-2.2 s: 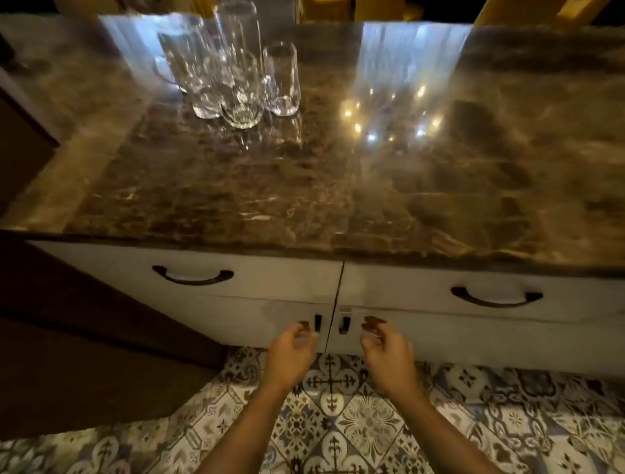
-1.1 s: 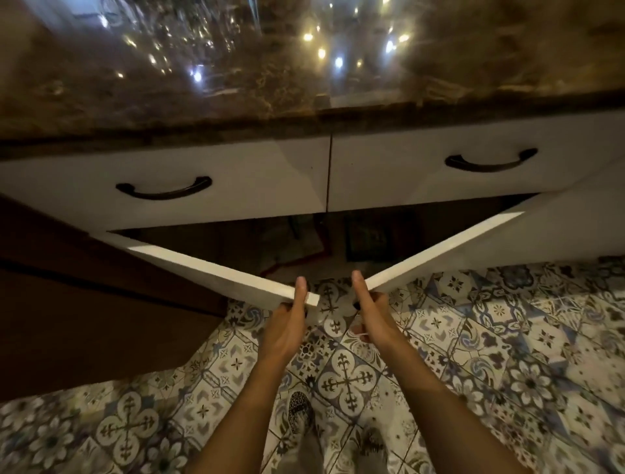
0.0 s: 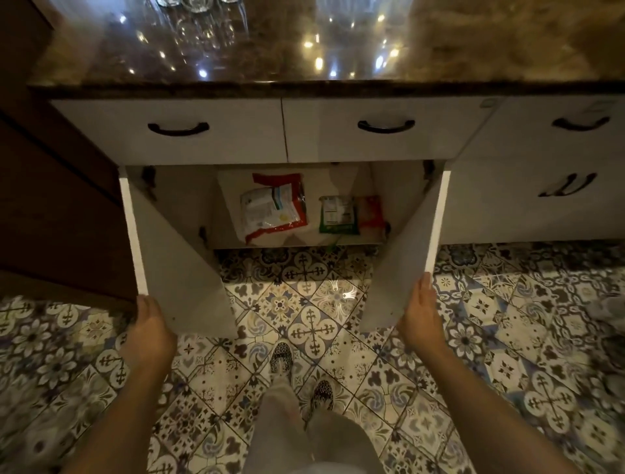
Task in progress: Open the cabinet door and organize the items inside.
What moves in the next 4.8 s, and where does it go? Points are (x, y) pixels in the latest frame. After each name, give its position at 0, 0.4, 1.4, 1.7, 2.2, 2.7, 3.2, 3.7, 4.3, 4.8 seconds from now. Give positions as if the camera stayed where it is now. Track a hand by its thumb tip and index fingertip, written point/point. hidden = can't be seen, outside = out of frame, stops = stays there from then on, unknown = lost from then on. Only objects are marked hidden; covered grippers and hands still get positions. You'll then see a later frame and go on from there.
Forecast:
white cabinet door: (176, 264) (179, 267) (181, 298) stops
white cabinet door: (410, 259) (431, 258) (396, 239) stops
large red and white soy milk bag: (273, 207) (273, 207) (273, 207) (273, 207) (273, 207) (273, 207) (275, 209) (269, 203) (225, 199) (223, 199)
left hand: (169, 337)/(153, 309) (173, 334)/(150, 299) (267, 252)/(251, 237) (259, 227)/(249, 225) (262, 233)/(255, 237) (276, 238)/(262, 227) (274, 236)/(257, 223) (268, 231)/(246, 220) (235, 220)/(230, 220) (231, 218)/(222, 221)
right hand: (403, 323)/(422, 277) (421, 318)/(458, 287) (338, 255)/(353, 230) (320, 246)/(333, 231) (302, 240)/(306, 242) (292, 224)/(291, 227) (294, 220)/(296, 220) (280, 208)/(279, 203) (248, 231)/(243, 224) (284, 225)/(283, 222)

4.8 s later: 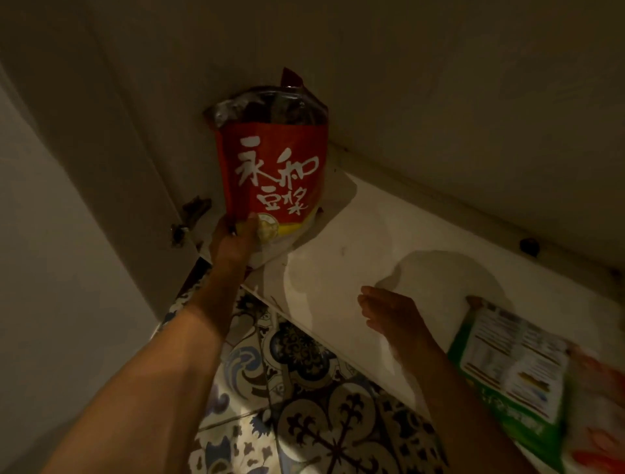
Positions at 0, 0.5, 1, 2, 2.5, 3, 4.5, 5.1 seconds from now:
green and white oatmeal bag: (513, 376) (513, 376) (506, 364) (526, 357) (461, 314) (367, 269) (331, 271) (350, 283)
left hand: (256, 208)/(239, 210) (283, 253)/(249, 262) (465, 352)/(439, 339) (472, 346)/(474, 350) (410, 282)/(422, 286) (317, 261)/(321, 257) (277, 293)/(280, 291) (425, 303)/(415, 281)
right hand: (359, 301)/(361, 291) (508, 350)/(501, 349) (515, 387)/(521, 385) (548, 395)/(553, 391) (493, 346)/(485, 347) (392, 307)/(391, 297) (344, 312)/(345, 319) (504, 328)/(507, 317)

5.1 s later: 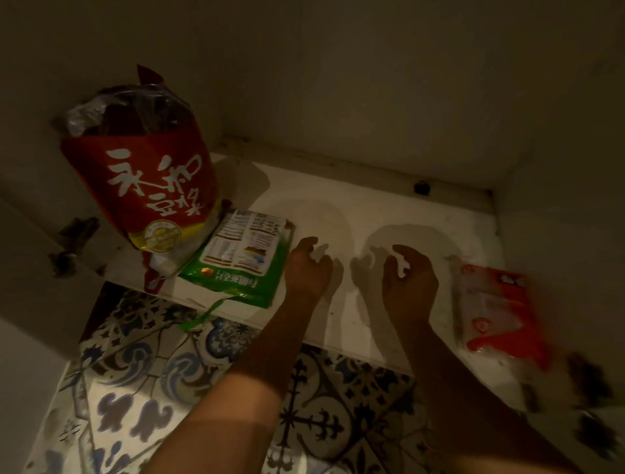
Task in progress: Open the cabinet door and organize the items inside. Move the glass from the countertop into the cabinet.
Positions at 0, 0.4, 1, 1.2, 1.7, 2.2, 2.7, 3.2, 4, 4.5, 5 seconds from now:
small red and clear packet: (500, 313) (480, 305) (451, 295) (432, 269) (345, 208) (261, 222) (240, 239) (241, 242) (92, 23) stops
left hand: (327, 258)/(316, 242) (432, 286)/(410, 269) (453, 306)/(435, 287) (418, 285)/(402, 266) (323, 235)/(302, 215) (227, 251)/(230, 238) (204, 271)/(195, 253) (207, 287)/(193, 244) unknown

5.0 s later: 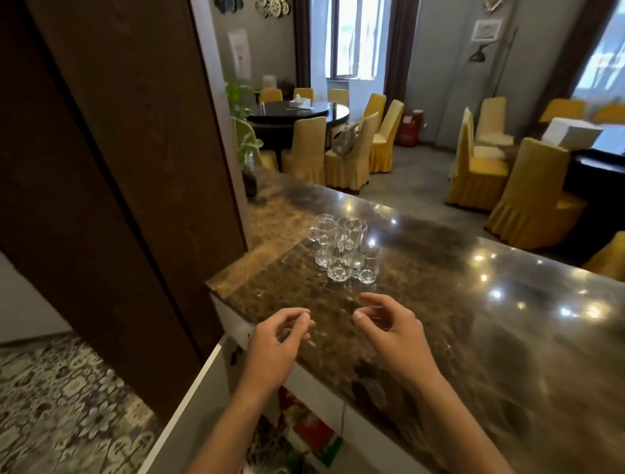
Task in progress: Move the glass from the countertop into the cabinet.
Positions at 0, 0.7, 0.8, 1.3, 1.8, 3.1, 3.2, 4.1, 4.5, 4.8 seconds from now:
glass mug with handle: (325, 252) (325, 252) (325, 252) (325, 252) (328, 244) (270, 269) (270, 275) stops
glass mug with handle: (339, 263) (339, 263) (339, 263) (339, 263) (343, 260) (300, 292) stops
left hand: (306, 317)/(313, 313) (321, 235)/(315, 220) (327, 233)/(321, 217) (342, 206)/(344, 199) (345, 235)/(369, 221) (271, 274)/(297, 250) (270, 280)/(297, 257) (271, 290)/(299, 261) (317, 237)/(333, 213) (336, 231)/(348, 204)
right hand: (356, 314)/(359, 294) (354, 249)/(368, 237) (355, 247)/(370, 235) (326, 245)/(363, 236) (322, 256)/(354, 258) (290, 297)/(308, 267) (290, 301)/(303, 268) (292, 303)/(301, 268) (325, 256)/(335, 233) (347, 229)/(362, 202)

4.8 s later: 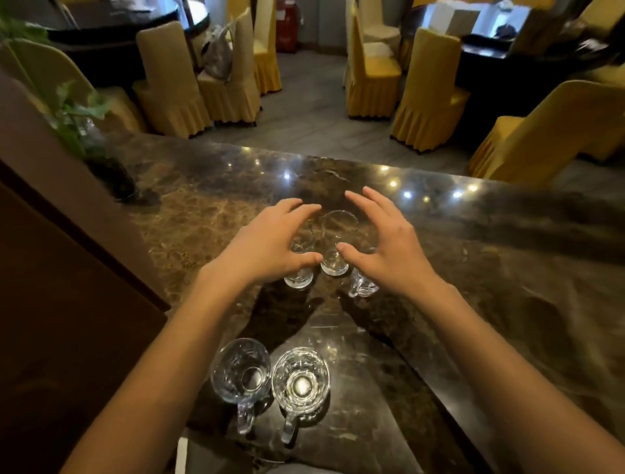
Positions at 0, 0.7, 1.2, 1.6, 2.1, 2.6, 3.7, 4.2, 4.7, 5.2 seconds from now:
tall clear glass tumbler: (301, 258) (301, 258) (300, 255) (305, 225) (346, 297) (360, 367) (353, 387) (355, 388) (355, 396) (355, 396)
tall clear glass tumbler: (338, 242) (333, 247) (332, 233) (367, 190) (432, 282) (416, 377) (407, 390) (410, 400) (405, 410) (405, 410)
left hand: (325, 255)/(323, 199) (311, 270)/(320, 220) (311, 266)/(317, 209) (323, 234)/(307, 162) (379, 312)/(347, 228) (394, 415)/(386, 328) (382, 444)/(382, 363) (383, 445)/(382, 363) (384, 397)/(372, 308) (293, 250)/(273, 191)
right hand: (339, 245)/(347, 192) (322, 254)/(328, 195) (321, 245)/(333, 181) (345, 201)/(410, 124) (422, 279)/(453, 218) (399, 396)/(427, 331) (386, 433)/(418, 364) (383, 455)/(420, 375) (431, 386)/(432, 288) (350, 299)/(397, 223)

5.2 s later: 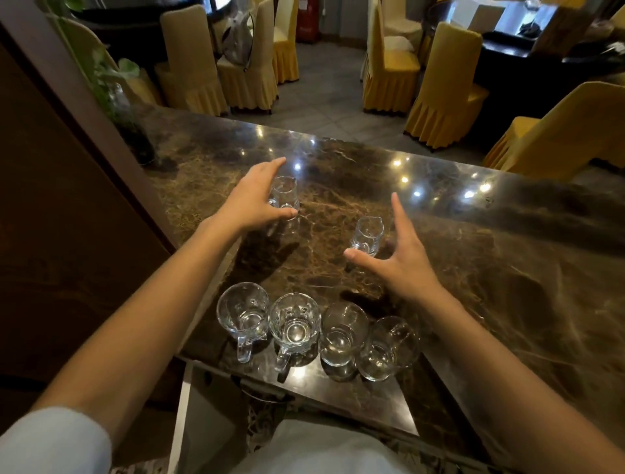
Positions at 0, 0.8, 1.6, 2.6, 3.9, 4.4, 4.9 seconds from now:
small glass pitcher: (283, 197) (287, 199) (344, 192) (447, 348) (421, 364) (427, 368) (502, 420)
small glass pitcher: (366, 238) (367, 240) (435, 237) (520, 380) (507, 398) (515, 409) (556, 437)
left hand: (298, 212)/(283, 157) (293, 202)/(285, 176) (358, 200)/(353, 165) (490, 391)/(463, 322) (445, 390)/(433, 329) (454, 401)/(433, 331) (527, 412)/(504, 355)
right hand: (345, 252)/(394, 190) (349, 234)/(372, 220) (417, 238)/(439, 219) (484, 378)/(494, 338) (462, 388)/(470, 349) (463, 392)/(470, 350) (538, 417)/(559, 361)

